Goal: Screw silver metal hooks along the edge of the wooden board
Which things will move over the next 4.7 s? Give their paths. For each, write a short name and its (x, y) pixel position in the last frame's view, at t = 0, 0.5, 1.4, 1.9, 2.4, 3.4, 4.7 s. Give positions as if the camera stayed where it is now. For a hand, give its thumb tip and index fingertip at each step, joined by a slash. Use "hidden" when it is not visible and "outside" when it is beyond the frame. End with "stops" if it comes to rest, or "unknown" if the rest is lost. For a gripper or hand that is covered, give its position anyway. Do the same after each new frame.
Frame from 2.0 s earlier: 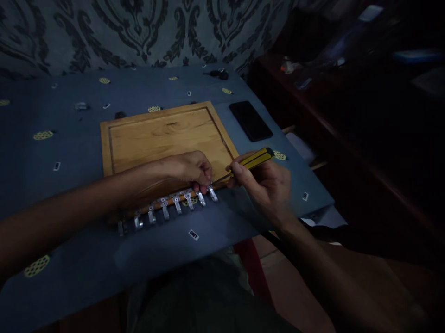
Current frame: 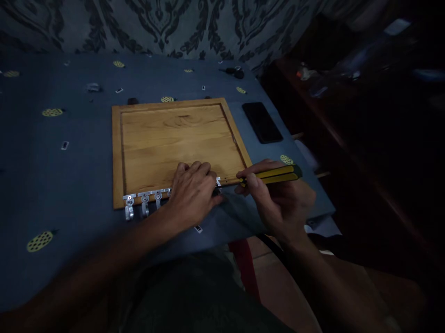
yellow and black screwdriver: (268, 176) (267, 175) (244, 165) (247, 163) (267, 161) (257, 164) (259, 165)
right hand: (242, 176)/(239, 178) (243, 173)/(240, 177) (226, 165)/(227, 175) (230, 163)/(232, 174) (245, 160)/(245, 167) (227, 166)/(238, 168) (250, 163)/(253, 160)

